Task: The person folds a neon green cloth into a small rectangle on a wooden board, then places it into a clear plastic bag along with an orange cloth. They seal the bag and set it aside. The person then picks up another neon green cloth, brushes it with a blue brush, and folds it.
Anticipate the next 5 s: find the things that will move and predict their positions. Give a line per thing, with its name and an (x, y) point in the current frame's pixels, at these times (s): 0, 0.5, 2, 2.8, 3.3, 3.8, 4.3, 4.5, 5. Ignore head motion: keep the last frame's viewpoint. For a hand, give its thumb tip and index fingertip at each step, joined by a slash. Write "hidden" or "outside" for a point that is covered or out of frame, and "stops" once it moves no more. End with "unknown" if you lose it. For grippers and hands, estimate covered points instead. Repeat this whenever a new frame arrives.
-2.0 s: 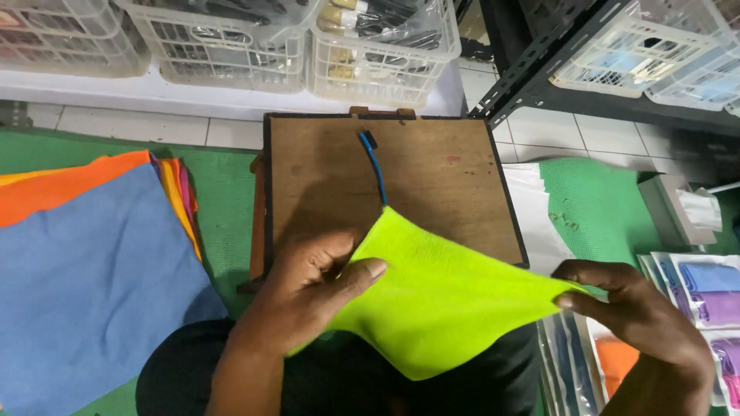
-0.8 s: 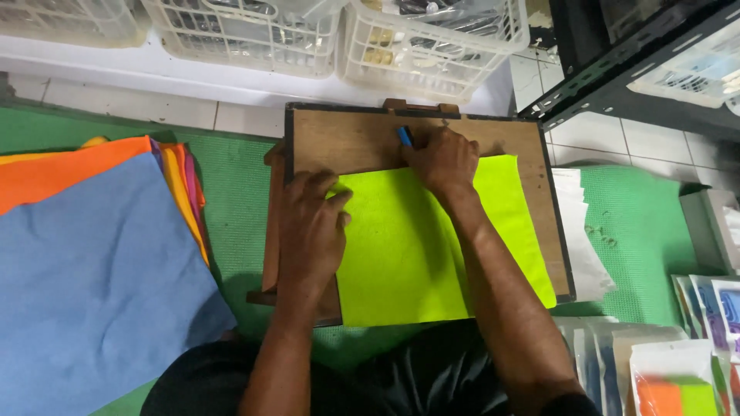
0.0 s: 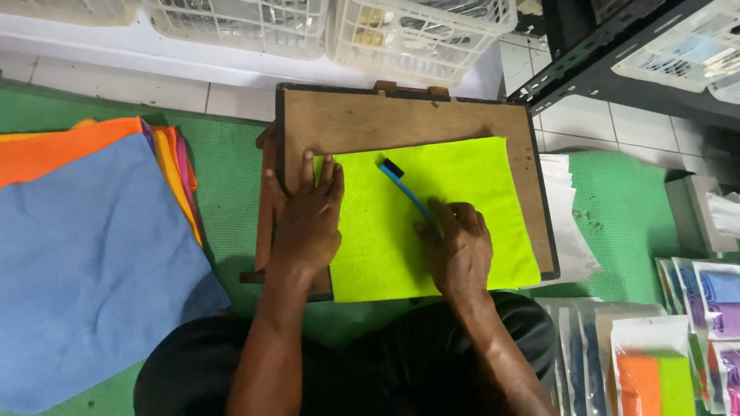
blue brush with black bristles: (412, 196) (365, 197) (510, 160) (510, 119) (399, 158) (527, 162) (541, 170) (399, 183) (524, 146)
left hand: (319, 222)/(336, 170) (354, 222)/(336, 170) (356, 225)/(331, 167) (322, 153)/(315, 150) (362, 189)/(345, 146) (360, 194)/(342, 148) (370, 207)/(338, 145) (372, 205)/(338, 142) (355, 189)/(333, 148)
right hand: (419, 227)/(432, 201) (385, 238)/(373, 203) (524, 195)/(530, 197) (503, 141)/(510, 141) (416, 195)/(410, 167) (533, 198)/(523, 198) (542, 181)/(546, 197) (423, 223)/(414, 188) (522, 166)/(531, 154)

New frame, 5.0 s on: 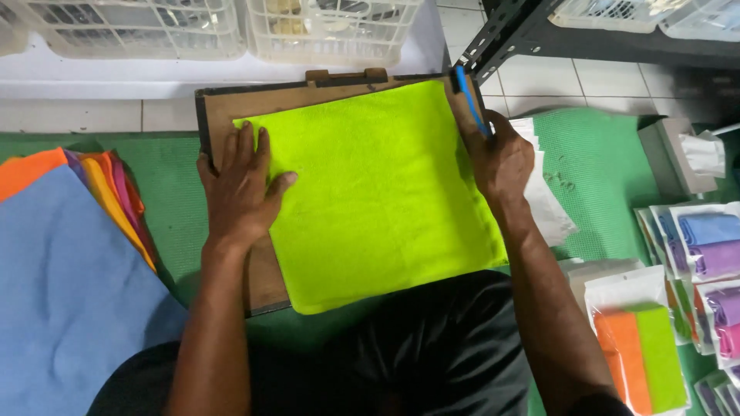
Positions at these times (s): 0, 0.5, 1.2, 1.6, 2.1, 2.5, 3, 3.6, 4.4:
neon green cloth: (368, 194) (373, 193) (366, 170) stops
blue brush with black bristles: (473, 106) (448, 55) (458, 131) (359, 170) (337, 182) (434, 165) (500, 172) (466, 199) (423, 211)
left hand: (293, 176)/(265, 135) (246, 107)/(254, 108) (297, 186)/(281, 144) (296, 185)/(281, 144) (298, 183)/(282, 141) (298, 182)/(281, 140) (296, 183)/(278, 139) (310, 195)/(296, 148) (333, 220)/(317, 176)
right hand: (471, 128)/(481, 115) (453, 83)/(454, 87) (474, 170)/(475, 175) (388, 200)/(375, 166) (357, 217)/(358, 229) (443, 211)/(443, 206) (504, 195)/(502, 183) (473, 236)/(474, 205) (446, 251)/(437, 265)

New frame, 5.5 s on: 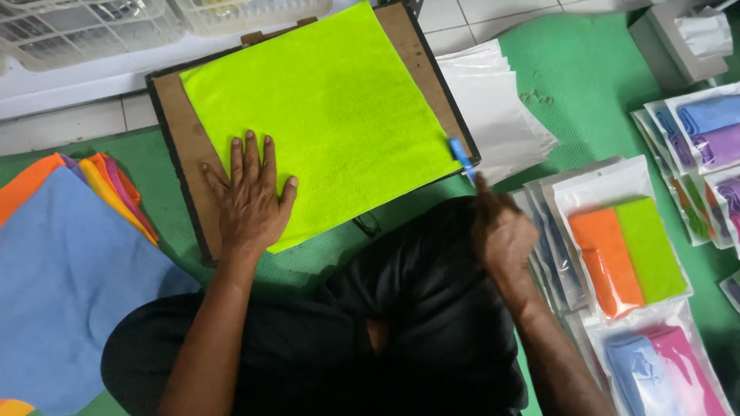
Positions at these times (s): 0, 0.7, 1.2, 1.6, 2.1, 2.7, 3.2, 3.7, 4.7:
neon green cloth: (321, 125) (321, 125) (321, 125) (321, 125) (321, 125) (321, 125) (321, 125) (316, 108) (344, 152)
blue brush with black bristles: (468, 169) (415, 145) (224, 116) (182, 76) (124, 30) (258, 199) (400, 183) (413, 148) (361, 16)
left hand: (292, 179)/(269, 139) (309, 231)/(273, 186) (277, 260)/(258, 224) (267, 257)/(251, 228) (265, 266)/(245, 230) (237, 147)/(235, 114) (294, 260)/(284, 186) (251, 204)/(265, 182) (205, 118)/(199, 104)
right hand: (484, 204)/(475, 173) (438, 173)/(426, 153) (264, 100)/(221, 105) (214, 62)/(186, 70) (160, 25)/(125, 19) (295, 210)/(292, 212) (421, 193)/(412, 162) (435, 152)/(430, 148) (384, 33)/(381, 21)

